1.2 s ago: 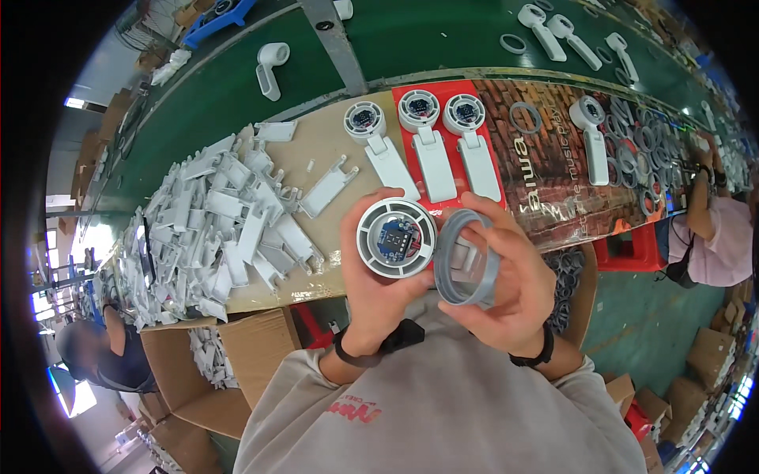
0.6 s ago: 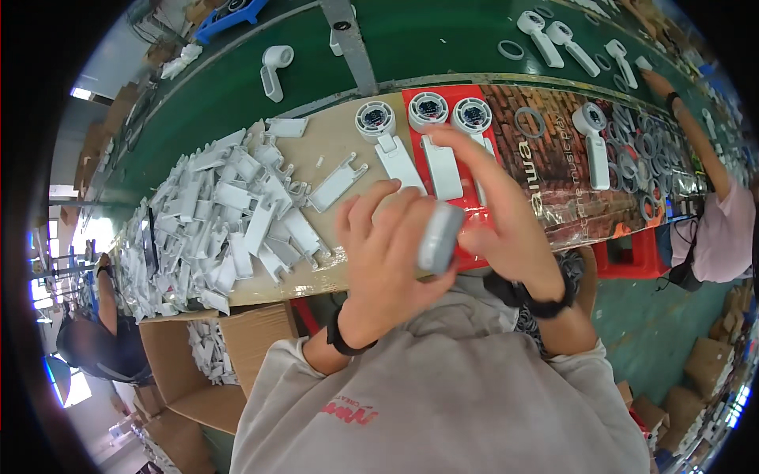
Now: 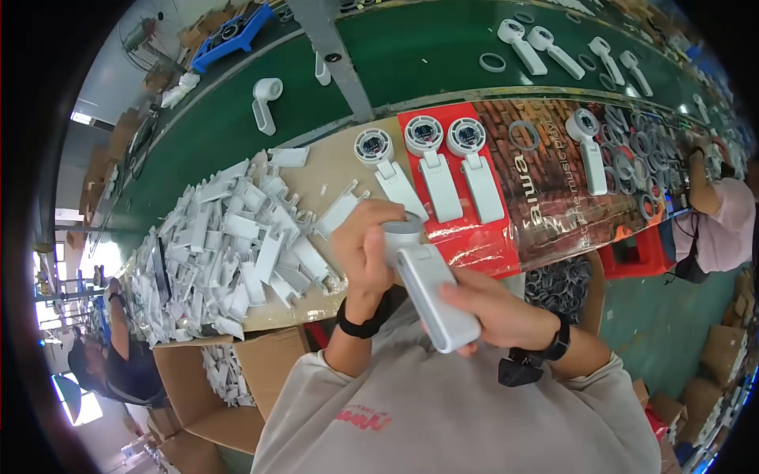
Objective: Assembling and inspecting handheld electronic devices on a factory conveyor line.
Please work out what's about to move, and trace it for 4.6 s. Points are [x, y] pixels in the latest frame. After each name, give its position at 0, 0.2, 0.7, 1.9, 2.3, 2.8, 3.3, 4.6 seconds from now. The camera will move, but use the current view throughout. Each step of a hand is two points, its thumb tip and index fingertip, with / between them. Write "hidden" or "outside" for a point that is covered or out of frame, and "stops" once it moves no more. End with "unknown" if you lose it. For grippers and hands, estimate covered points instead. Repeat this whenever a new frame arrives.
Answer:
white handheld fan: [427, 282] [439, 143] [427, 22] stops
grey ring cover: [404, 225] [410, 99] hidden hidden hidden hidden hidden hidden
white handheld fan: [477, 172] [477, 172] [487, 178] [485, 280] [432, 251] [432, 256] [440, 268] [379, 293]
grey ring cover: [524, 135] [524, 135] [524, 135] [537, 221] [497, 266] [485, 267] [461, 268] [386, 226]
left hand: [377, 226]/[400, 214] [333, 224]/[337, 185] [438, 247]/[424, 204] [480, 304]/[472, 249] [451, 279]/[404, 207] [456, 280]/[405, 211] [466, 284]/[451, 229] [345, 212]/[395, 219]
right hand: [447, 284]/[425, 282] [473, 164]/[457, 165] [471, 167]/[465, 125] [511, 270]/[523, 172] [483, 313]/[509, 228] [467, 310]/[495, 238] [457, 288]/[457, 230] [448, 284]/[435, 241]

